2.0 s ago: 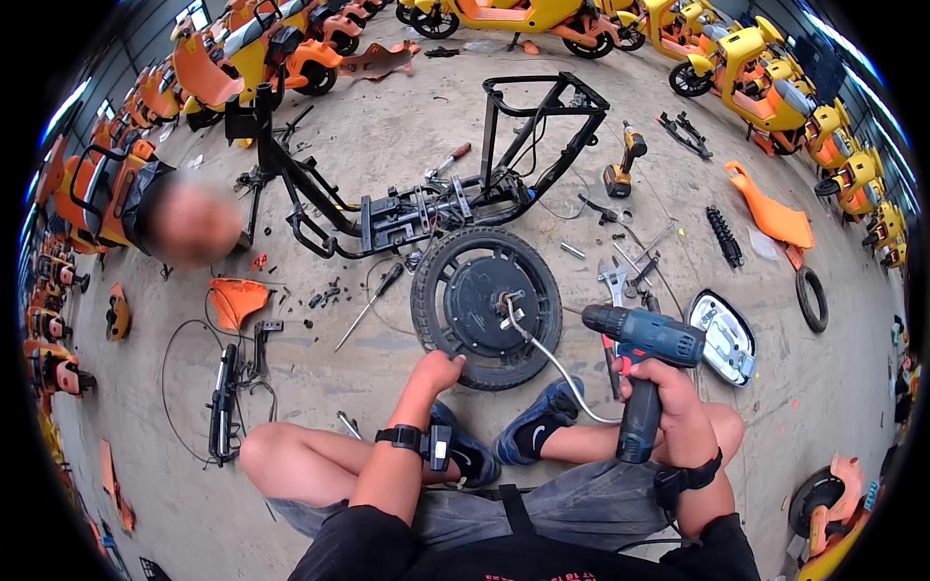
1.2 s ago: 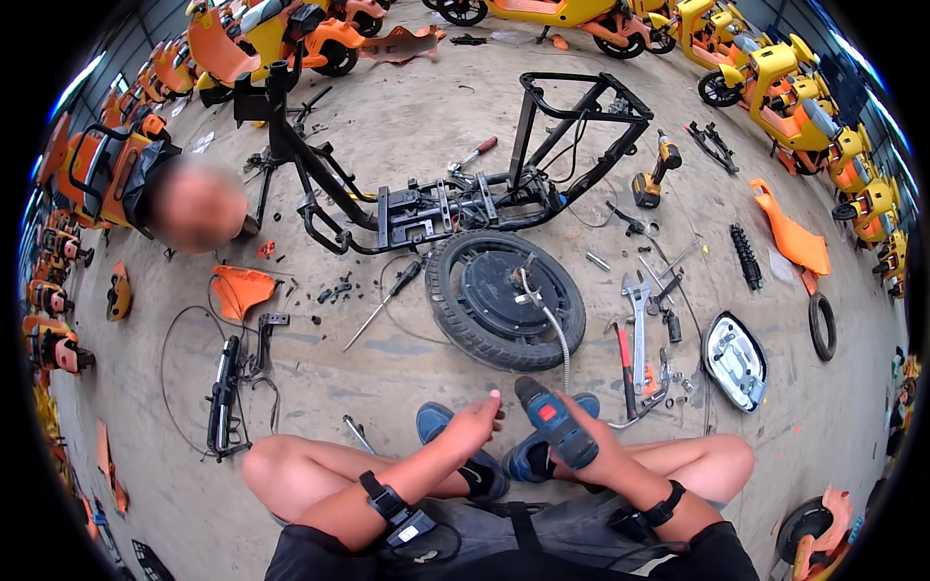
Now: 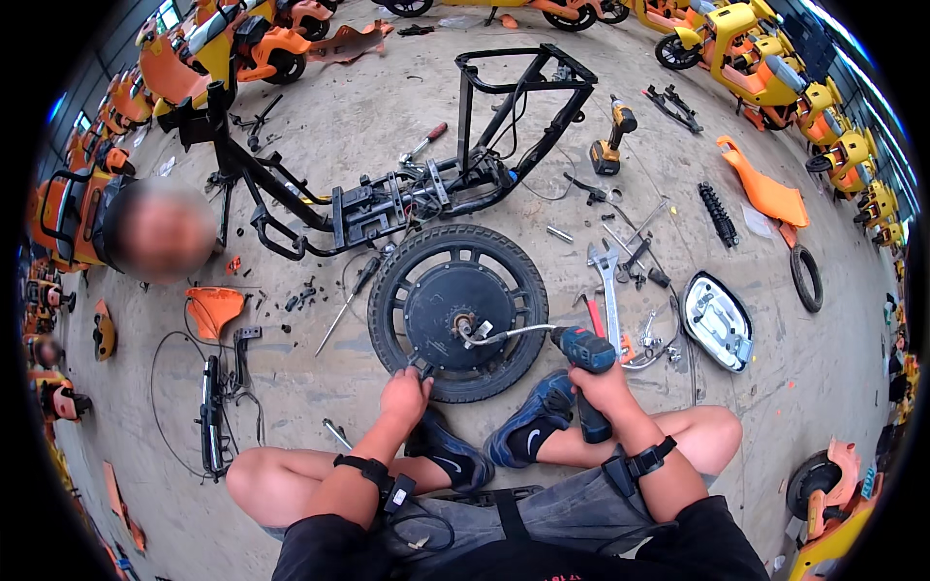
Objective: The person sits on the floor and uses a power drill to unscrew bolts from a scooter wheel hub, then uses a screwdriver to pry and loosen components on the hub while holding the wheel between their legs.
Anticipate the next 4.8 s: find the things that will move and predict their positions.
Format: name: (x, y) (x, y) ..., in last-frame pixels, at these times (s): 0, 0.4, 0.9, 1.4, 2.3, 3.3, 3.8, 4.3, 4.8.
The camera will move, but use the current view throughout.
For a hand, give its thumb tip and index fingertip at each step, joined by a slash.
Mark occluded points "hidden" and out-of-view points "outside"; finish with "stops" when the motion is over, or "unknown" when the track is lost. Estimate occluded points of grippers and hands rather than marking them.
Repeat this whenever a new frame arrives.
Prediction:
blue cordless drill: (587, 354) (584, 355) (575, 355) (566, 380) (466, 425) stops
left hand: (432, 383)/(418, 380) (427, 393)/(413, 386) (417, 367)/(409, 373) (422, 363)/(412, 370) (455, 392)/(473, 403) stops
right hand: (574, 372)/(574, 367) (571, 373)/(571, 367) (561, 371)/(564, 369) (551, 404)/(551, 387) (466, 444)/(482, 397) stops

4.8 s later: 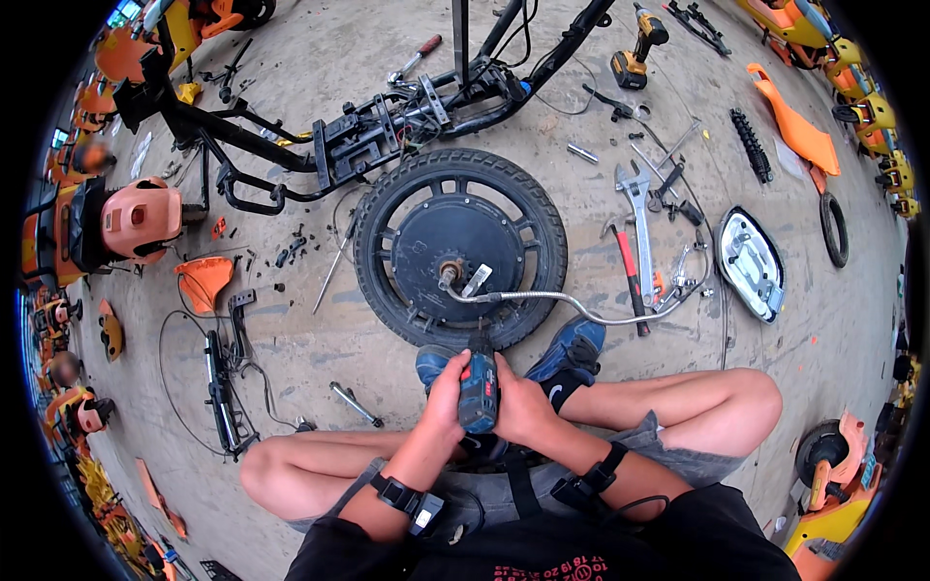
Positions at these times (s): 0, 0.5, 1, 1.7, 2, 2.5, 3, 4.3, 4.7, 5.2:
blue cordless drill: (478, 388) (479, 385) (481, 379) (472, 383) (468, 381) (462, 378) (461, 382) (428, 382) (431, 376) (437, 372)
left hand: (466, 352)/(484, 361) (466, 350)/(484, 361) (465, 359)/(482, 360) (459, 351)/(475, 354) (455, 339)/(473, 339) (467, 318)/(479, 323) (460, 320)/(464, 326) (434, 393)/(403, 404) (436, 390)/(412, 401) (415, 351)/(410, 364)
right hand: (482, 409)/(503, 352) (481, 407)/(497, 351) (474, 401)/(496, 357) (478, 408)/(502, 354) (479, 405)/(503, 352) (479, 404)/(501, 357) (479, 413)/(494, 364) (427, 412)/(453, 378) (434, 406)/(459, 374) (426, 402)/(436, 376)

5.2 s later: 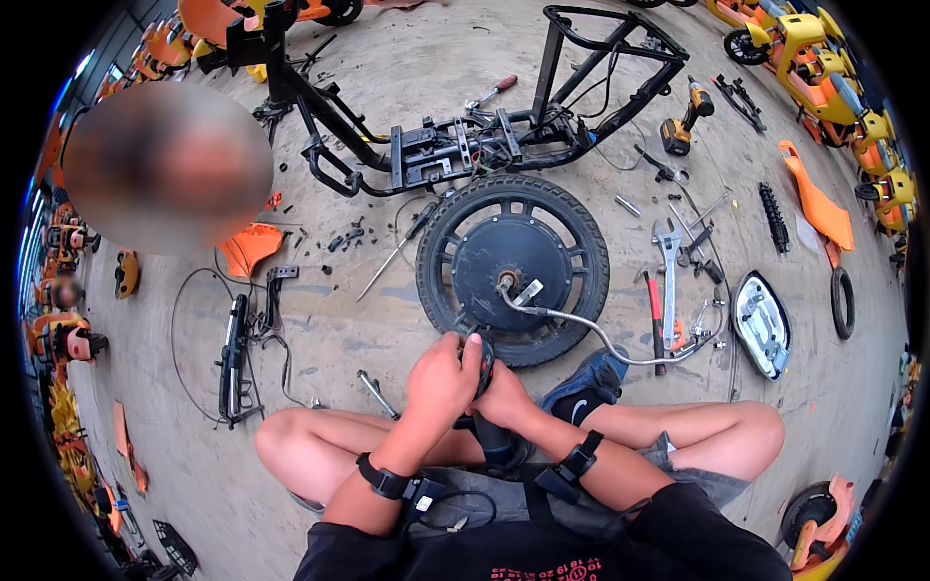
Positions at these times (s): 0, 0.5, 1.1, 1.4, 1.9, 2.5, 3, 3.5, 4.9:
blue cordless drill: (481, 369) (476, 369) (456, 369) (458, 364) (464, 362) (450, 372) (455, 381) (430, 349) (443, 343)
left hand: (473, 339)/(461, 354) (461, 333)/(465, 345) (453, 324)/(471, 331) (472, 328)/(486, 338) (483, 328)/(493, 337) (461, 318)/(463, 327) (318, 307)/(321, 302) (403, 322)/(398, 337) (427, 311)/(425, 322)
right hand: (461, 399)/(472, 377) (454, 394)/(472, 372) (453, 395)/(477, 373) (453, 394)/(477, 371) (453, 395)/(475, 373) (457, 412)/(470, 380) (449, 412)/(454, 372) (424, 379)/(436, 357) (416, 365)/(425, 344)

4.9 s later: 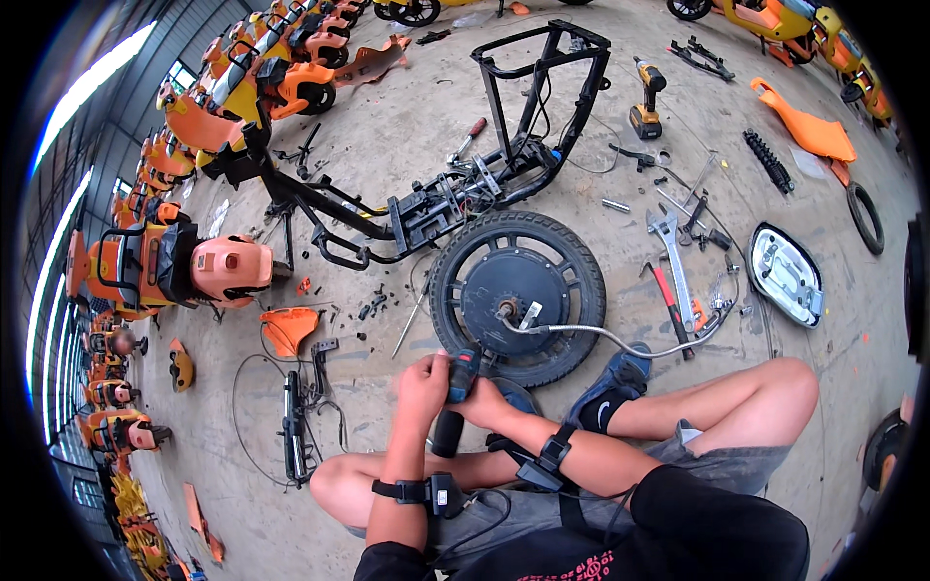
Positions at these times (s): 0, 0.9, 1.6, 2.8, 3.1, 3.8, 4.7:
blue cordless drill: (461, 378) (447, 378) (446, 376) (492, 342) (518, 311) (455, 367) (432, 352)
left hand: (437, 353)/(441, 363) (440, 366)/(444, 361) (480, 351)/(472, 344) (484, 346)/(471, 347) (452, 335)/(460, 338) (440, 377)/(448, 380) (442, 366)/(441, 364)
right hand: (441, 401)/(449, 382) (452, 405)/(466, 384) (450, 407)/(468, 385) (489, 368)/(484, 368) (523, 337)/(497, 337) (460, 397)/(454, 359) (440, 377)/(451, 345)

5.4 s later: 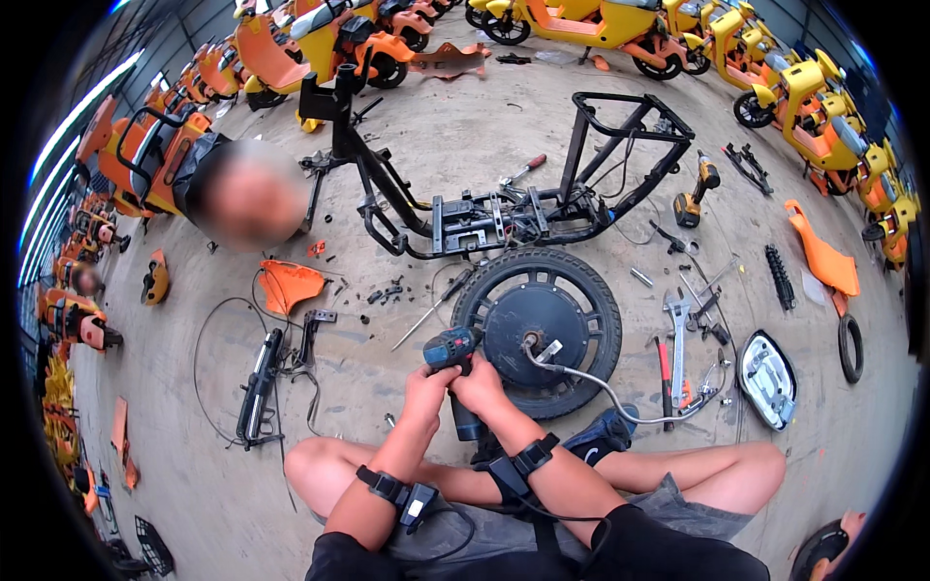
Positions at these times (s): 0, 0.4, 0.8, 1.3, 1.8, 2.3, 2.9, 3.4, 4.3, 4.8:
blue cordless drill: (450, 350) (454, 341) (451, 343) (452, 347) (450, 352) (455, 352) (477, 371) (570, 347) (562, 320) (513, 294)
left hand: (457, 367)/(454, 363) (435, 354)/(448, 357) (419, 353)/(430, 354) (448, 362)/(451, 358) (468, 346)/(467, 337) (472, 339)/(468, 332) (472, 350)/(475, 340) (474, 348)/(472, 346) (412, 328)/(421, 319) (438, 325)/(450, 325)
right hand: (447, 375)/(463, 355) (439, 360)/(449, 364) (433, 361)/(435, 358) (436, 370)/(440, 370) (447, 382)/(454, 383) (447, 386)/(454, 390) (478, 395)/(473, 392) (587, 364)/(547, 372) (565, 339)/(538, 340) (507, 315)/(510, 320)

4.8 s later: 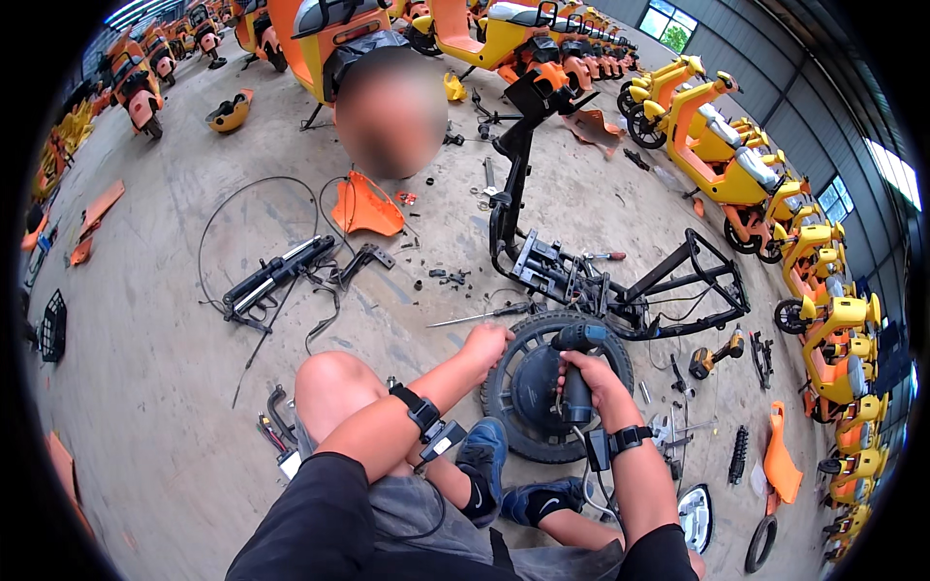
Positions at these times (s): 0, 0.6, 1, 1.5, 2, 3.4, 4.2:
blue cordless drill: (580, 346) (584, 333) (580, 337) (564, 333) stops
left hand: (507, 332)/(514, 338) (506, 332)/(514, 337) (507, 335)/(516, 338) (502, 333)/(510, 339) (505, 334)/(511, 340) (492, 340)/(487, 343) (500, 347)/(497, 351)
right hand: (565, 358)/(564, 364) (564, 339)/(562, 347) (555, 341)/(553, 345) (546, 352)/(547, 355) (549, 353)/(550, 354) stops

